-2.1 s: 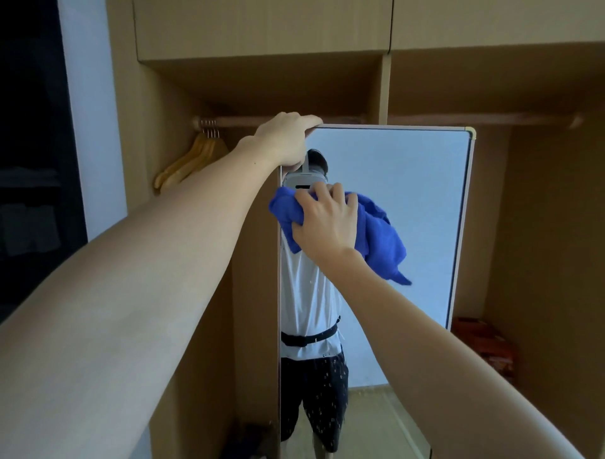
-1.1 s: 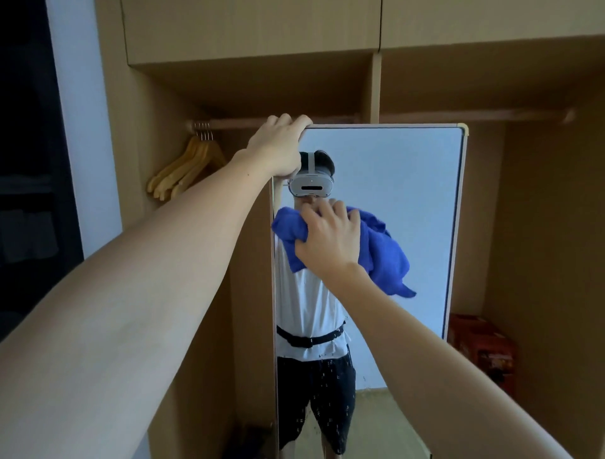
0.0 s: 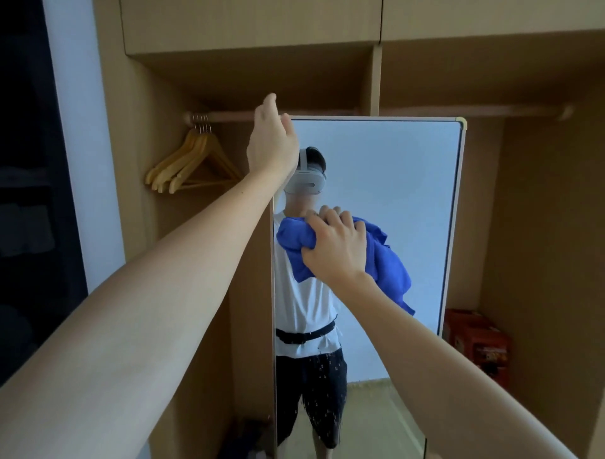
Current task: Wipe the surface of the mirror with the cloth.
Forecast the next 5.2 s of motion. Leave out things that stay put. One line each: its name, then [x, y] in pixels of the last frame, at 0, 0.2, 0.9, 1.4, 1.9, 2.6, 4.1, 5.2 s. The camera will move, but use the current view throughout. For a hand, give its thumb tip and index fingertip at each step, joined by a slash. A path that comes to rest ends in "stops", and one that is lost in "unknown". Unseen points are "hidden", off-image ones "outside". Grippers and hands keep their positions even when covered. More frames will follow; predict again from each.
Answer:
blue cleaning cloth: [361, 254] [359, 233] [367, 254] [372, 261] [386, 253] [380, 278] [399, 236] [406, 257]
left hand: [281, 111]/[269, 90] [278, 118]/[268, 103] [267, 173]/[281, 200] [273, 200]/[284, 226] [273, 199]/[278, 214] [277, 201]/[281, 214] [280, 208]/[280, 214] [279, 210]/[279, 215]
right hand: [318, 245]/[318, 227] [327, 216]/[324, 201] [330, 249]/[330, 230] [340, 255]/[340, 235] [355, 238]/[356, 224] [363, 255]/[364, 233] [397, 204]/[402, 196] [403, 216]/[406, 213]

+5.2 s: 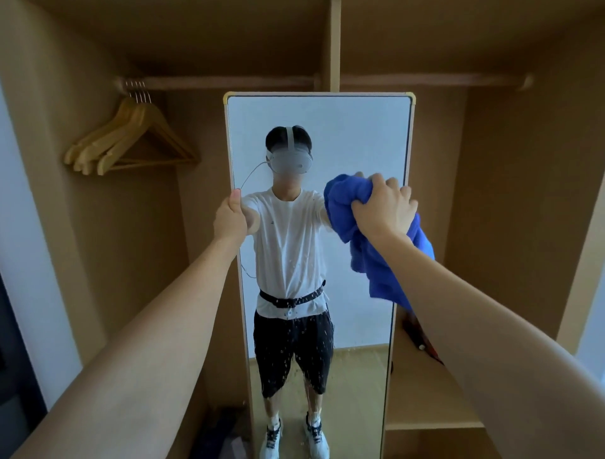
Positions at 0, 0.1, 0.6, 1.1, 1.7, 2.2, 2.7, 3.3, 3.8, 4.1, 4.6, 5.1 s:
blue cleaning cloth: [372, 238] [378, 235] [373, 226] [369, 245] [365, 233] [370, 238] [378, 243] [382, 251] [379, 267] [371, 262] [351, 267] [328, 263]
left hand: [233, 191]/[235, 197] [233, 191]/[234, 197] [234, 191]/[235, 196] [236, 190]/[234, 200] [309, 135]/[317, 95] [315, 137]/[315, 103] [320, 127]/[321, 89] [319, 134]/[321, 93] [319, 134]/[325, 92] [315, 136]/[322, 98] [301, 172]/[297, 131] [260, 210]/[265, 174]
right hand: [369, 193]/[372, 190] [378, 193]/[385, 187] [388, 191]/[411, 172] [387, 205]/[392, 185] [380, 191]/[386, 172] [392, 196]/[398, 184] [398, 201]/[408, 187] [401, 208]/[407, 198] [393, 224]/[400, 213] [377, 229]/[388, 212] [355, 226]/[360, 207] [330, 221]/[331, 197]

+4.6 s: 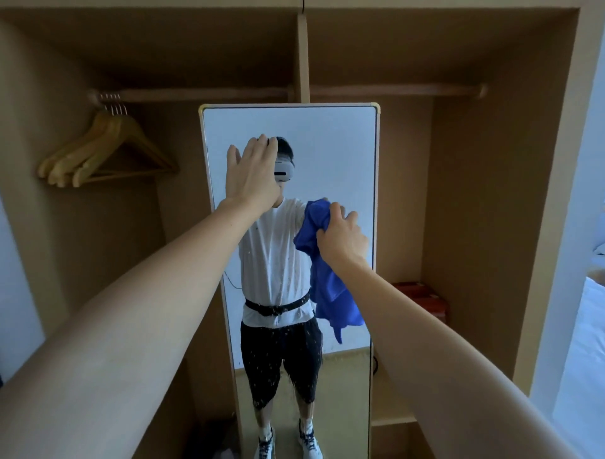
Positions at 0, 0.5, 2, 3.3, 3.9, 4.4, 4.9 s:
blue cleaning cloth: [328, 268] [306, 265] [260, 243] [278, 258] [292, 259] [302, 265] [313, 251]
left hand: [276, 179]/[271, 141] [238, 217]/[242, 182] [224, 222]/[223, 204] [217, 221]/[222, 213] [211, 211]/[218, 220] stops
right hand: [330, 228]/[334, 211] [306, 225]/[307, 202] [250, 202]/[251, 183] [277, 214]/[276, 196] [290, 221]/[287, 196] [304, 226]/[298, 201] [317, 211]/[315, 192]

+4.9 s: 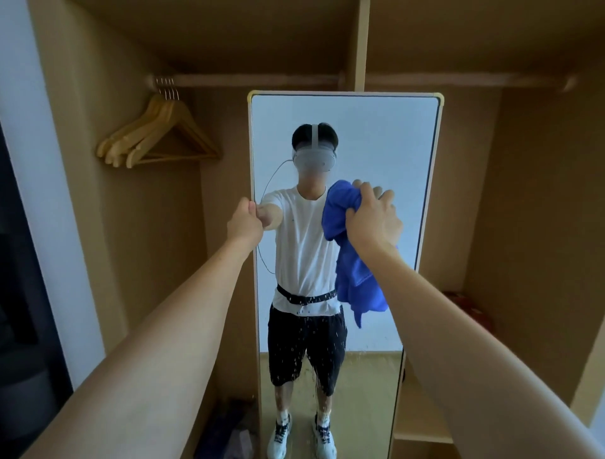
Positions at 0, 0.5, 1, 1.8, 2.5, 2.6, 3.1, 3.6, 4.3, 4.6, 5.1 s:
blue cleaning cloth: [353, 251] [379, 248] [394, 258] [334, 314] [294, 308] [288, 281] [283, 312] [290, 322] [288, 299] [301, 342] [317, 356]
left hand: [249, 202]/[255, 210] [248, 203]/[251, 206] [249, 205]/[247, 206] [247, 210]/[247, 214] [250, 222]/[259, 230] [252, 231]/[268, 234] [251, 240]/[264, 249] [250, 243]/[261, 247] [250, 246]/[259, 259] [251, 249]/[260, 263] [253, 264]/[265, 271]
right hand: [360, 208]/[361, 188] [390, 203]/[393, 189] [400, 213]/[403, 198] [323, 288]/[323, 256] [283, 270]/[284, 238] [284, 245]/[285, 216] [274, 274]/[275, 246] [275, 288]/[275, 259] [290, 262]/[294, 238] [294, 301]/[295, 272] [309, 317]/[307, 285]

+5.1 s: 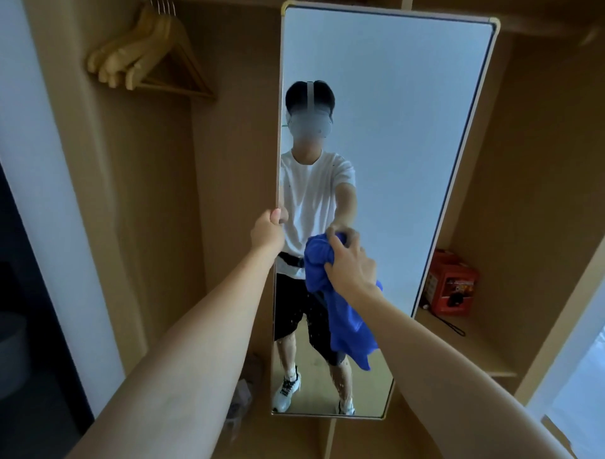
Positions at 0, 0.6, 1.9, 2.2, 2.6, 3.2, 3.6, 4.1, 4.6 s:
blue cleaning cloth: [341, 298] [358, 283] [384, 270] [377, 294] [388, 286] [404, 303] [413, 307] [417, 282] [368, 227]
left hand: [274, 209]/[284, 217] [275, 207]/[275, 212] [274, 210]/[274, 224] [328, 223]/[333, 210] [353, 231]/[359, 197] [354, 236]/[358, 201] [358, 236]/[359, 201] [357, 239]/[361, 200] [320, 221]/[332, 190]
right hand: [332, 262]/[329, 231] [349, 247]/[348, 218] [386, 229]/[391, 207] [372, 251]/[371, 221] [388, 244]/[392, 220] [409, 260]/[418, 250] [420, 266]/[428, 253] [425, 244]/[432, 227] [371, 184]/[374, 160]

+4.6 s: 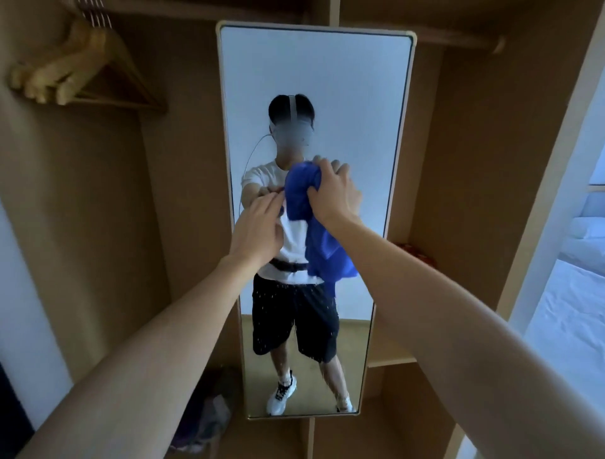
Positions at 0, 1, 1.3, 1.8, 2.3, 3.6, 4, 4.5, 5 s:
blue cleaning cloth: [320, 227] [305, 283] [283, 262] [273, 257] [265, 283] [258, 310] [266, 330] [265, 335] [266, 343]
left hand: [273, 225]/[283, 195] [238, 248]/[237, 215] [234, 257]/[241, 233] [231, 250]/[243, 246] [239, 280]/[243, 275] [233, 311]/[244, 302] [233, 319]/[236, 304] [231, 350]/[241, 346] [231, 346]/[240, 343]
right hand: [319, 187]/[319, 163] [296, 245]/[297, 217] [272, 226]/[272, 201] [268, 233]/[260, 210] [262, 257]/[256, 237] [253, 293]/[249, 278] [259, 316]/[255, 297] [257, 326]/[254, 306] [257, 339]/[251, 322]

